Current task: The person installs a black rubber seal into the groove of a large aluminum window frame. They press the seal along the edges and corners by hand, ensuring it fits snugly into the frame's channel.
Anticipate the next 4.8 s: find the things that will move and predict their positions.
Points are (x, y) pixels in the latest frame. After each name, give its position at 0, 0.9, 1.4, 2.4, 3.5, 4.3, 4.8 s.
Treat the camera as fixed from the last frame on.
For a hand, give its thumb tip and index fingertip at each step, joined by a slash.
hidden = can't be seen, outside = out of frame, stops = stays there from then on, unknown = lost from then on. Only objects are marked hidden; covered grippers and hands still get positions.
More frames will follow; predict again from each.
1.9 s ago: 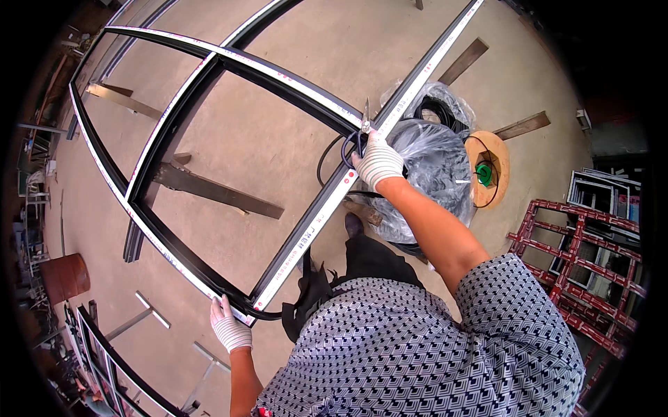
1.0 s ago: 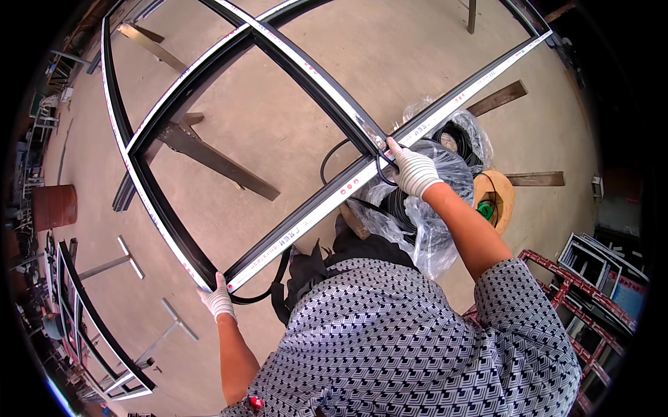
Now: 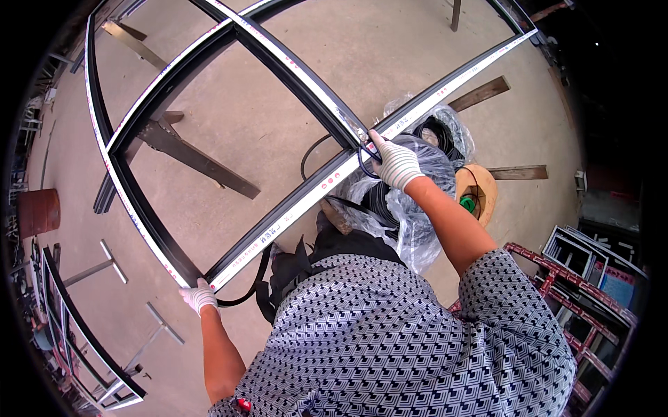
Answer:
large aluminum window frame: (238, 23) (275, 70) (270, 71) (291, 70) (300, 213) (294, 210) (299, 205)
scissors: (362, 146) (408, 220) (418, 247) (374, 264) hidden hidden hidden
black rubber seal strip: (245, 298) (245, 298) (245, 298) (245, 298) (253, 284) (222, 291) (267, 272)
left hand: (200, 280)/(181, 288) (193, 278)/(177, 288) (186, 278)/(171, 289) (188, 269)/(173, 282) (220, 277)/(220, 277) (237, 276)/(251, 279) (245, 259)/(253, 261)
right hand: (376, 162)/(374, 131) (400, 228)/(413, 220) (411, 254)/(421, 250) (370, 263)/(373, 261) (277, 295)/(270, 280) (275, 270)/(276, 266) (298, 266)/(300, 245)

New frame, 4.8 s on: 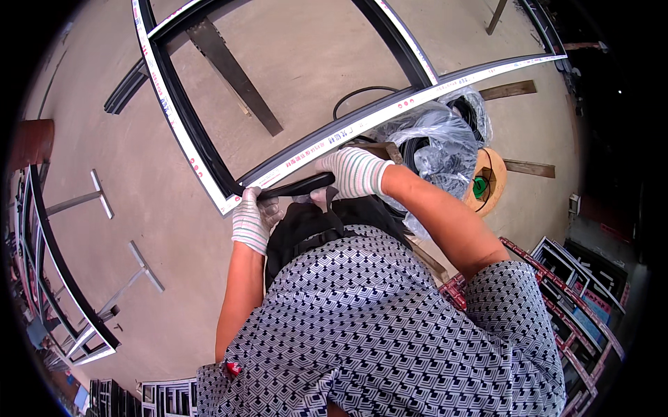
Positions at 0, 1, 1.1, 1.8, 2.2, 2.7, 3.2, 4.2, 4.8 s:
large aluminum window frame: (329, 136) (335, 139) (335, 140) (314, 170) (282, 191) (291, 207) (280, 228) (255, 251) (256, 257)
black rubber seal strip: (297, 188) (331, 134) (331, 135) (290, 148) (270, 176) (280, 194) (286, 210) (250, 231) (247, 237)
left hand: (256, 185)/(264, 189) (263, 171)/(274, 176) (262, 171)/(273, 176) (228, 198)/(245, 206) (226, 205)/(238, 209) (247, 203)/(270, 210) (201, 258)/(200, 254) (170, 259)/(173, 250) (163, 265)/(176, 255)
right hand: (319, 200)/(323, 178) (407, 116)/(416, 97) (406, 115)/(416, 97) (337, 111)/(346, 97) (282, 161)/(283, 143) (271, 201)/(268, 187) (281, 206)/(275, 196) (244, 228)/(232, 219) (238, 234)/(225, 227)

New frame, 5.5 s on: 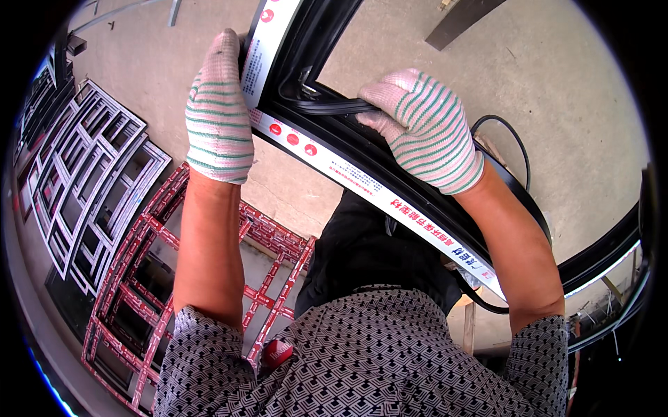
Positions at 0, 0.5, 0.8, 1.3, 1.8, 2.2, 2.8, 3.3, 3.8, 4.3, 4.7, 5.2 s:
large aluminum window frame: (350, 169) (349, 181) (350, 188) (351, 197) (347, 202) (343, 205) (346, 206) (343, 199) (347, 203) (346, 198) (343, 197) (330, 190)
black rubber seal strip: (339, 107) (342, 119) (341, 123) (338, 131) (334, 136) (327, 138) (324, 136) (322, 129) stops
left hand: (232, 40)/(246, 34) (234, 51)/(244, 42) (234, 55)/(240, 43) (266, 63)/(257, 50) (312, 77)/(247, 55) (301, 77)/(241, 49) (303, 66)/(245, 21) (308, 47)/(248, 17) (309, 34)/(242, 0) (317, 13)/outside (323, 9)/outside (222, 78)/(232, 70)
right hand: (363, 119)/(365, 97) (368, 131)/(365, 108) (365, 135)/(364, 115) (365, 143)/(367, 126) (362, 149)/(363, 132) (356, 152)/(357, 135) (353, 145)/(357, 135) (352, 139)/(351, 127) (351, 136)/(353, 129) (348, 138)/(348, 130) (349, 138)/(347, 130) (354, 136)/(354, 119)

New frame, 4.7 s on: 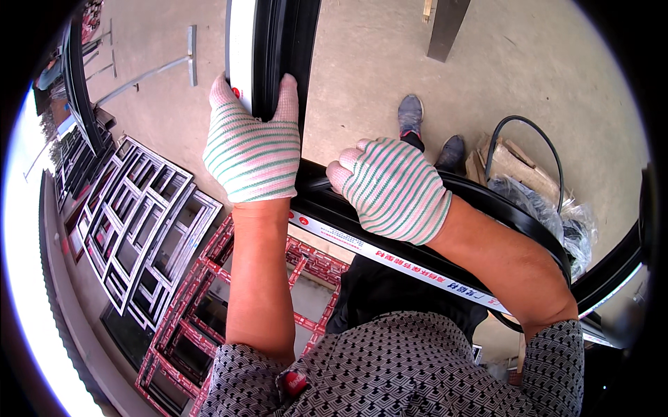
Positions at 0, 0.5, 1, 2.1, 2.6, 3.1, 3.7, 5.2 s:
large aluminum window frame: (350, 238) (345, 229) (351, 228) (357, 227) (359, 225) (352, 223) (355, 223) (361, 214)
black rubber seal strip: (316, 182) (326, 179) (340, 180) (349, 179) (350, 179) (350, 175) (344, 174) (323, 165)
left hand: (292, 79)/(230, 77) (234, 156)/(243, 142) (243, 172)/(263, 154) (248, 167)/(265, 151) (243, 166)/(265, 150) (242, 163)/(267, 151) (243, 165)/(260, 146) (295, 131)/(245, 121)
right hand: (349, 184)/(347, 177) (354, 181)/(352, 165) (373, 186)/(363, 167) (391, 188)/(377, 166) (386, 189)/(378, 172) (385, 188)/(374, 170) (376, 186)/(367, 168) (347, 167)/(350, 161)

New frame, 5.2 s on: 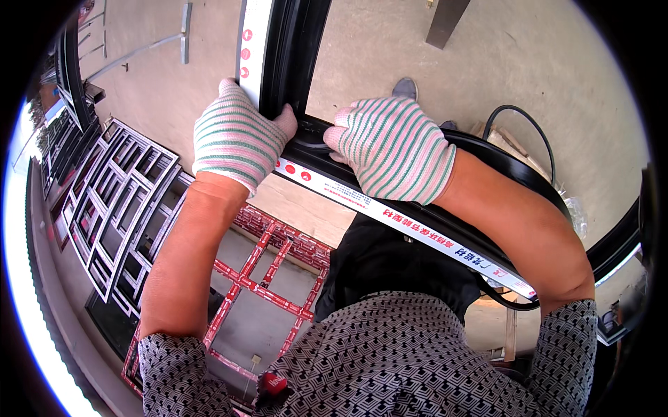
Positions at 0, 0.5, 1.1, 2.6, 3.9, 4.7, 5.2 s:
large aluminum window frame: (350, 194) (350, 197) (360, 200) (377, 197) (387, 199) (401, 218) (404, 220)
black rubber seal strip: (313, 144) (304, 141) (326, 141) (374, 161) (388, 167) (419, 183) (449, 198)
left hand: (287, 110)/(238, 98) (282, 99)/(228, 86) (319, 196)/(322, 116) (311, 153)/(320, 126) (343, 172)/(360, 141) (383, 190)/(381, 181) (389, 191)/(386, 180)
right hand: (338, 147)/(341, 141) (329, 143)/(324, 134) (342, 146)/(336, 133) (420, 182)/(424, 174) (409, 180)/(415, 172) (418, 195)/(422, 186) (287, 90)/(241, 77)

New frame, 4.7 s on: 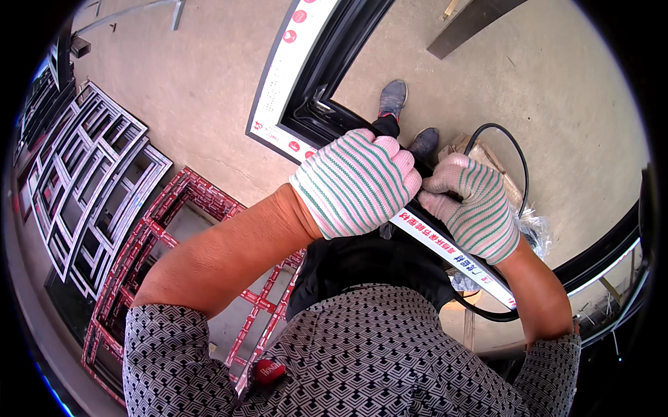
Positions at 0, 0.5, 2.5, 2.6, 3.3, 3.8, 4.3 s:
large aluminum window frame: (407, 219) (412, 221) (423, 217) (423, 216) (432, 216) (432, 212) (426, 206)
black rubber seal strip: (428, 188) (458, 206) (461, 189) (461, 188) (469, 188) stops
left hand: (392, 190)/(392, 180) (400, 192)/(398, 181) (414, 194)/(413, 178) (415, 193)/(413, 178) (421, 186)/(415, 175) (422, 186)/(412, 177) (390, 180)/(405, 157)
right hand: (425, 199)/(430, 191) (337, 70)/(296, 41) (265, 56)/(266, 41) (266, 57)/(268, 41) (274, 48)/(275, 32) (278, 46)/(275, 31) (283, 42)/(287, 31)

